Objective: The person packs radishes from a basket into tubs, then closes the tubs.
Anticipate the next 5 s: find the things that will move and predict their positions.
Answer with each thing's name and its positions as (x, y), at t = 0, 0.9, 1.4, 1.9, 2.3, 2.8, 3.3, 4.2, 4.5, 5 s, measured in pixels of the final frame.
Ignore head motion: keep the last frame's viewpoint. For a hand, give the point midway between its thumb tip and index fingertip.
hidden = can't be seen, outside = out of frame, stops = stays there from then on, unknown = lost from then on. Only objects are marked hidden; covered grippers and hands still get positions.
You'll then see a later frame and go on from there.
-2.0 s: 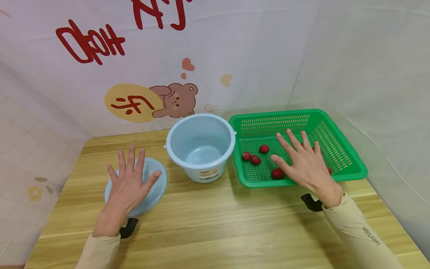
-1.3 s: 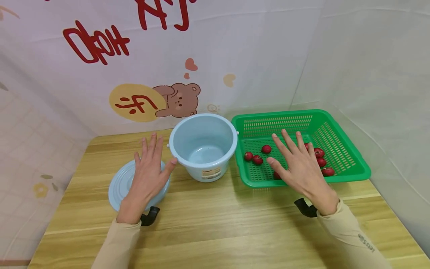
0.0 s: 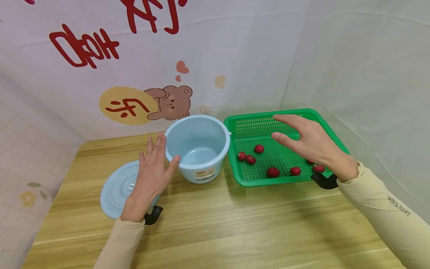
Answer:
red radish: (259, 149) (259, 149) (259, 149) (259, 149) (258, 149) (259, 149) (258, 138) (255, 128) (247, 129) (225, 136)
right hand: (275, 127) (266, 132) (261, 139) (258, 145) (256, 149) (259, 149) (259, 139) (257, 128) (248, 130) (226, 138)

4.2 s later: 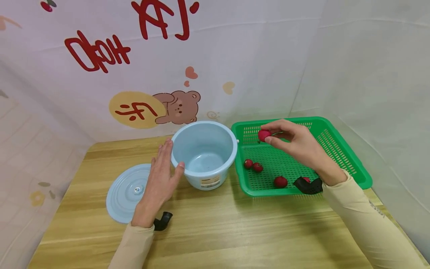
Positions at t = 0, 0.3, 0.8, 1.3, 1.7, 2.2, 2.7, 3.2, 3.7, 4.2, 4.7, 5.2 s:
red radish: (264, 135) (255, 137) (233, 143) (216, 149) (213, 150) (206, 161) (199, 171) stops
right hand: (266, 135) (257, 138) (234, 145) (216, 152) (210, 153) (209, 156) (241, 152) (259, 143) (258, 138) (253, 145) (251, 148) (250, 153)

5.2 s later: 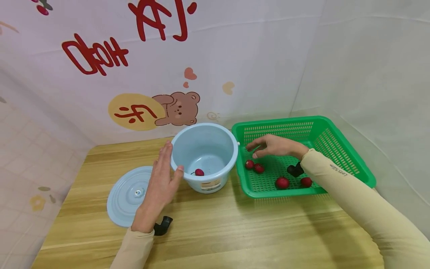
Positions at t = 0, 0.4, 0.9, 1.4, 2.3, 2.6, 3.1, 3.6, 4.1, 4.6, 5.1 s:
red radish with pale tip: (249, 164) (249, 164) (249, 164) (249, 159) (256, 140) (258, 135) (257, 132) (251, 138) (238, 145) (224, 149) (217, 154)
right hand: (251, 153) (249, 159) (249, 164) (249, 159) (258, 139) (260, 134) (259, 131) (253, 137) (239, 145) (225, 151) (216, 157)

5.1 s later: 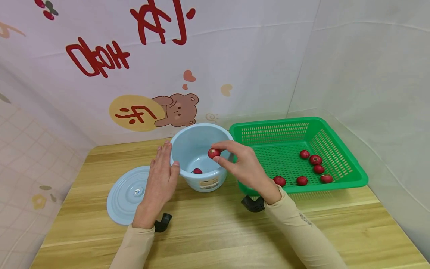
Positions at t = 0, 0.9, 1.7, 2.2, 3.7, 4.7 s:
red radish with pale tip: (214, 152) (206, 172) hidden hidden hidden hidden
right hand: (213, 156) (213, 157) (251, 155) (262, 150) (254, 146) (254, 165)

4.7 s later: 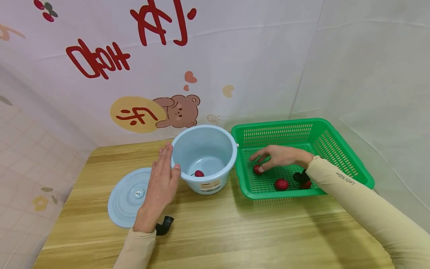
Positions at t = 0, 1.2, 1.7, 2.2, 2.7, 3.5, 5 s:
red radish: (257, 170) (257, 168) (260, 154) (261, 148) (261, 145) (254, 142) (219, 153)
right hand: (256, 166) (257, 169) (260, 157) (262, 149) (262, 145) (256, 141) (218, 153)

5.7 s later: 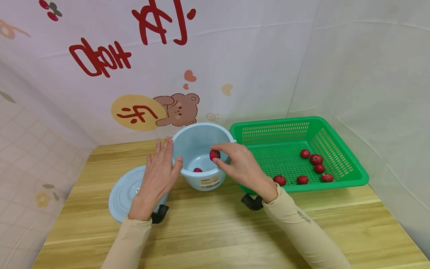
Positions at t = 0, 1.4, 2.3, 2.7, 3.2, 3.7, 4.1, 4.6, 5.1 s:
large red radish: (280, 181) (280, 181) (280, 181) (280, 181) (280, 181) (280, 181) (278, 180) (279, 179) (278, 171)
right hand: (212, 156) (266, 161) (279, 165) (278, 170) (277, 173) (277, 177) (278, 181) (278, 181) (279, 173)

